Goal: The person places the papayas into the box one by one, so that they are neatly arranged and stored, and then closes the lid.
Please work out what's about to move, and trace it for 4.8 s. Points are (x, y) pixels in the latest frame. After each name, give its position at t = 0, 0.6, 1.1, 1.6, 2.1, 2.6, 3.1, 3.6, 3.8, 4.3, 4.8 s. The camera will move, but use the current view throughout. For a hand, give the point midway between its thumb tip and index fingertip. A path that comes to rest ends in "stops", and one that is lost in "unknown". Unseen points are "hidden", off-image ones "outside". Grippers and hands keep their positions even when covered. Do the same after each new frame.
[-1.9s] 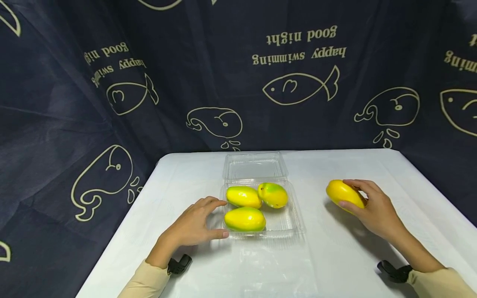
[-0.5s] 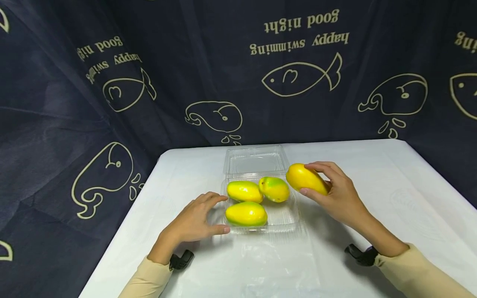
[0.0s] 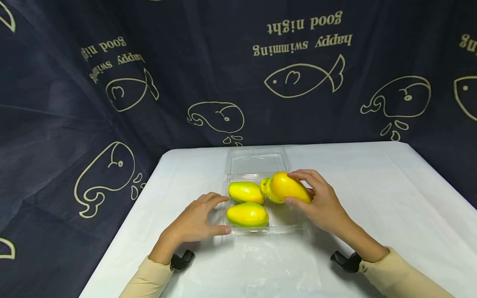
yellow papaya: (289, 189) (276, 201) (275, 205) (279, 207) (280, 210) stops
right hand: (288, 188) (273, 201) (272, 206) (278, 209) (283, 212) (286, 207) (290, 183) (292, 169) (291, 169) (288, 167) (286, 170)

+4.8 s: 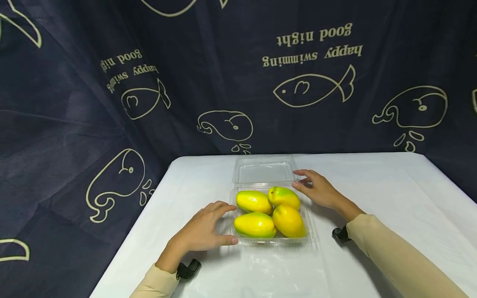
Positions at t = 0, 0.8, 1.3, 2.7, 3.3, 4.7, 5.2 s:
clear plastic box lid: (265, 170) (264, 162) (265, 159) (265, 157) (264, 159) (267, 167) (266, 170)
left hand: (237, 225) (237, 225) (237, 225) (238, 225) (238, 226) (230, 212) (225, 192)
right hand: (294, 179) (294, 178) (295, 176) (300, 172) (303, 177) (309, 194) (309, 197)

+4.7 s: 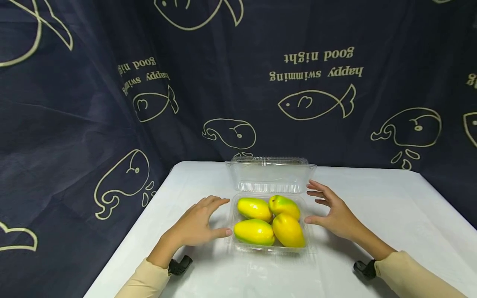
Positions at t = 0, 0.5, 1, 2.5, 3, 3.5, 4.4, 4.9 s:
clear plastic box lid: (271, 173) (270, 176) (270, 182) (269, 206) (269, 213) stops
left hand: (232, 216) (228, 195) (232, 200) (231, 219) (232, 222) (230, 221) (231, 229) (230, 230)
right hand: (308, 201) (309, 205) (309, 208) (312, 226) (313, 227) (313, 228) (316, 236) (315, 238)

